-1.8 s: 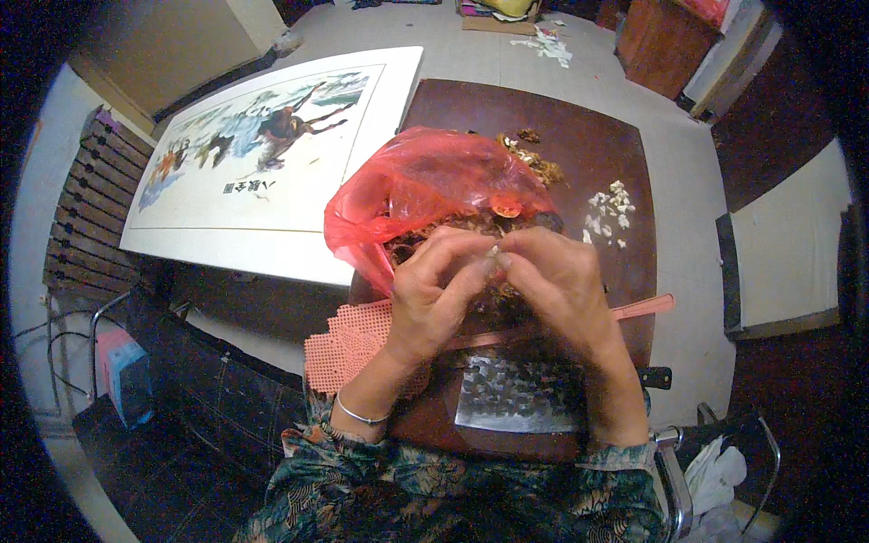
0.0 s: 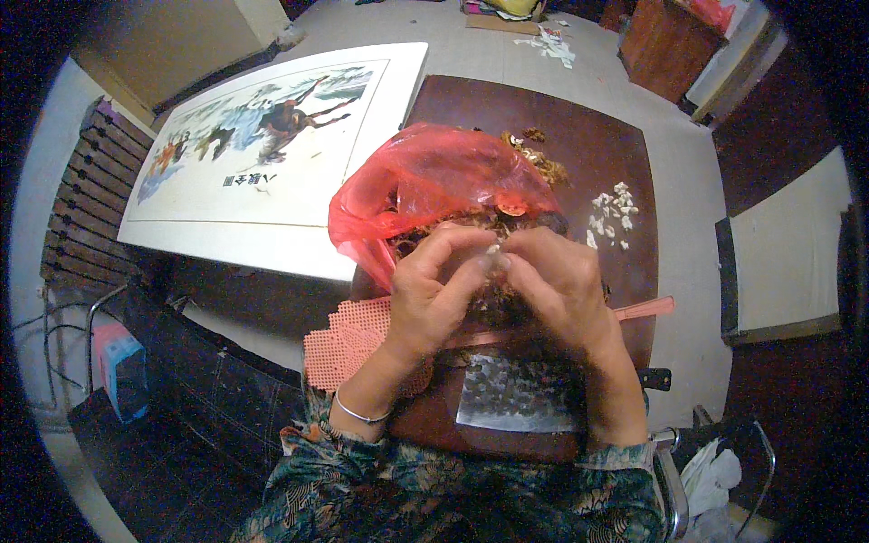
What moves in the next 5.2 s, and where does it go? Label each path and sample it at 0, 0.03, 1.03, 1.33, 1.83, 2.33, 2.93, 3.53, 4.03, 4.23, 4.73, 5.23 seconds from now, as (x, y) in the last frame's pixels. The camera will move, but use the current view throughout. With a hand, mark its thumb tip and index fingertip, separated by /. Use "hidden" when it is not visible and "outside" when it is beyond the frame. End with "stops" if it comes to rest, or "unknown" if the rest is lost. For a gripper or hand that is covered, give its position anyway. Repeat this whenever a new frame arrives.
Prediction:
right hand: (504, 266)/(508, 249) (505, 265)/(509, 250) (512, 261)/(516, 257) (514, 256)/(517, 250) (514, 255)/(518, 248) (525, 249)/(528, 240) (506, 257)/(512, 244) (515, 256)/(511, 248) (513, 255)/(511, 247) (514, 255)/(514, 247) (512, 252)/(512, 248) (518, 252)/(522, 247)

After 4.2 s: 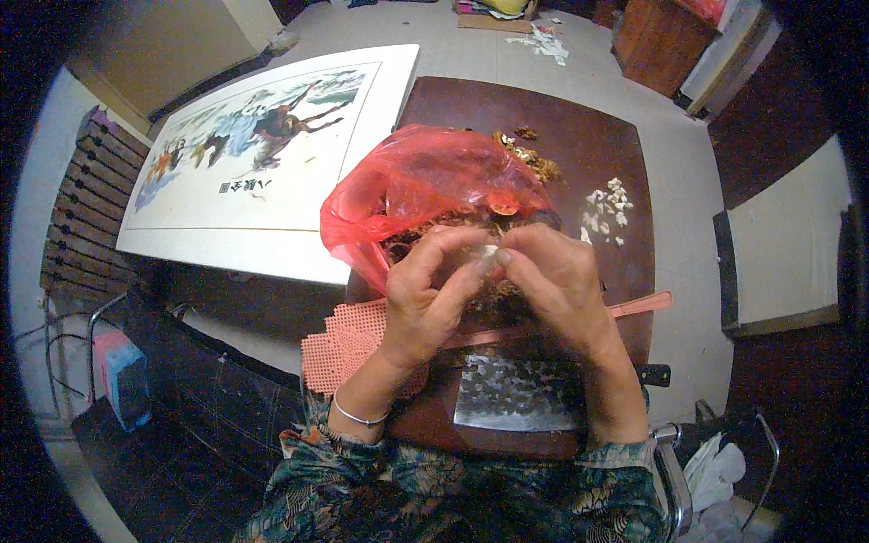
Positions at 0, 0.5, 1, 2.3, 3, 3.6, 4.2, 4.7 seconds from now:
left hand: (481, 266)/(478, 236) (474, 266)/(474, 232) (477, 266)/(472, 231) (467, 245)/(472, 239) (474, 252)/(482, 246) stops

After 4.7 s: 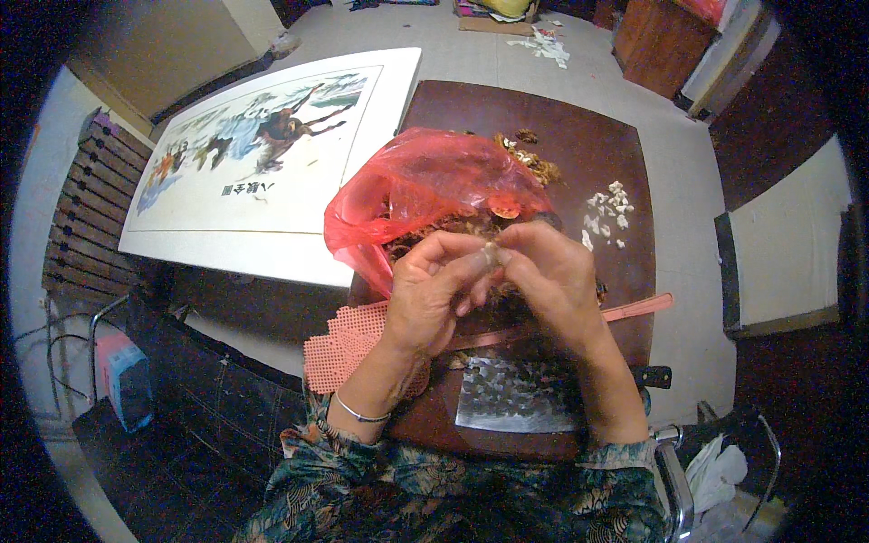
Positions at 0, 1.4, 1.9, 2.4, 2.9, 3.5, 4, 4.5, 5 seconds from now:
left hand: (478, 253)/(482, 246) (487, 258)/(488, 252) (489, 261)/(493, 258) (468, 250)/(482, 236) (476, 252)/(485, 240) (477, 258)/(485, 242) (475, 257)/(478, 234) (473, 269)/(478, 242) (473, 267)/(476, 240)
right hand: (504, 254)/(503, 245) (511, 255)/(518, 248) (511, 260)/(512, 253) (523, 244)/(523, 246) (505, 263)/(506, 248) (507, 258)/(507, 249) (503, 260)/(503, 242) (503, 261)/(503, 251) (504, 253)/(501, 251)

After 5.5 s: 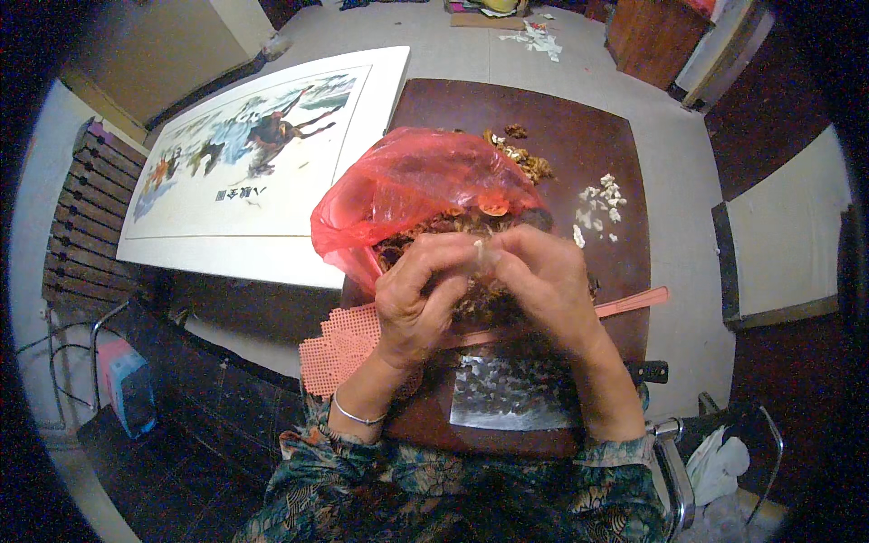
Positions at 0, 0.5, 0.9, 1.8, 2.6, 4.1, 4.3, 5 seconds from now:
left hand: (460, 275)/(469, 254) (461, 260)/(460, 242) (459, 249)/(465, 238) (467, 255)/(466, 235) (468, 252)/(470, 244) (475, 259)/(476, 247) (472, 255)/(476, 245) (472, 263)/(475, 246)
right hand: (493, 258)/(490, 254) (498, 252)/(500, 242) (505, 249)/(506, 235) (489, 260)/(490, 243) (492, 259)/(494, 247) (499, 251)/(506, 247) stops

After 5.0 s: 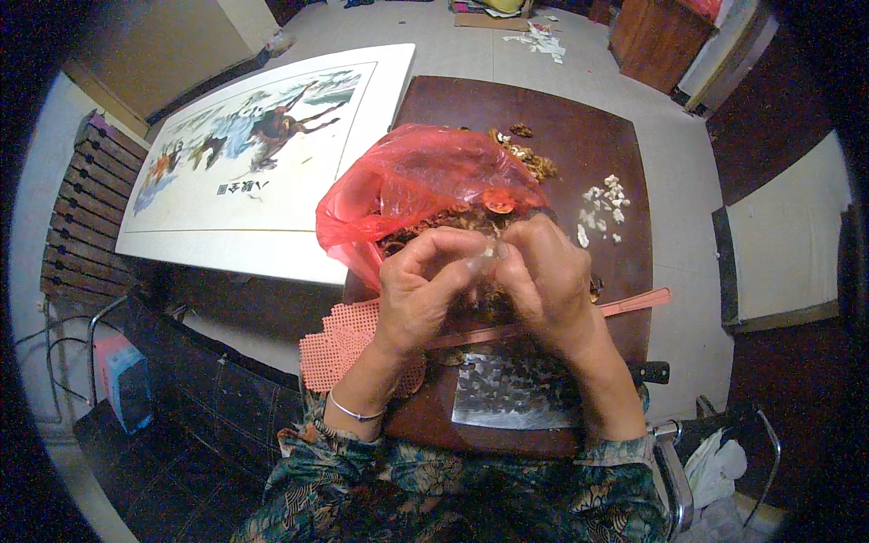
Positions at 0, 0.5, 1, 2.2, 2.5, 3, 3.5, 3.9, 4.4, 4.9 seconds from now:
left hand: (477, 261)/(480, 244) (475, 260)/(475, 239) (465, 243)/(469, 240) (475, 265)/(476, 244) (476, 269)/(477, 246) (474, 269)/(477, 246) (477, 269)/(477, 246) (469, 246)/(472, 235) (460, 246)/(469, 242) (469, 250)/(472, 244)
right hand: (502, 252)/(511, 241) (523, 235)/(530, 224) (499, 252)/(508, 232) (504, 257)/(501, 249) (503, 256)/(498, 251) (502, 255)/(502, 251) (508, 252)/(512, 249) (520, 240)/(519, 240) (499, 255)/(496, 244) (499, 256)/(499, 249)

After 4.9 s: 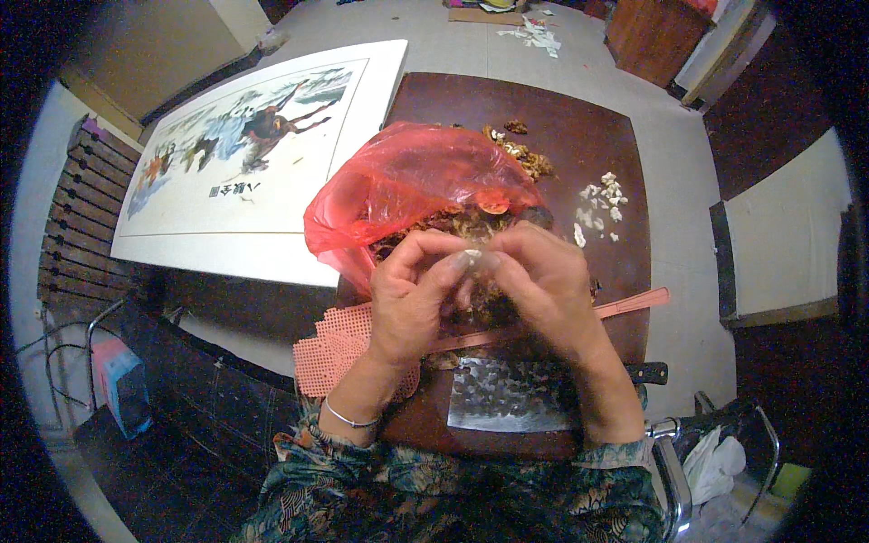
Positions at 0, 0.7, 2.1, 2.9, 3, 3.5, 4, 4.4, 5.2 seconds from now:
left hand: (461, 254)/(464, 247) (452, 252)/(467, 244) (480, 262)/(479, 228) (474, 270)/(473, 240) (475, 270)/(475, 241) (475, 270)/(478, 252) (473, 273)/(481, 260) (465, 266)/(467, 249) (474, 265)/(471, 246)
right hand: (491, 259)/(492, 252) (495, 256)/(498, 252) (505, 211)/(487, 196) (499, 267)/(499, 252) (498, 267)/(500, 251) (499, 270)/(504, 259) (497, 266)/(503, 257) (488, 262)/(490, 252) (499, 257)/(508, 251)

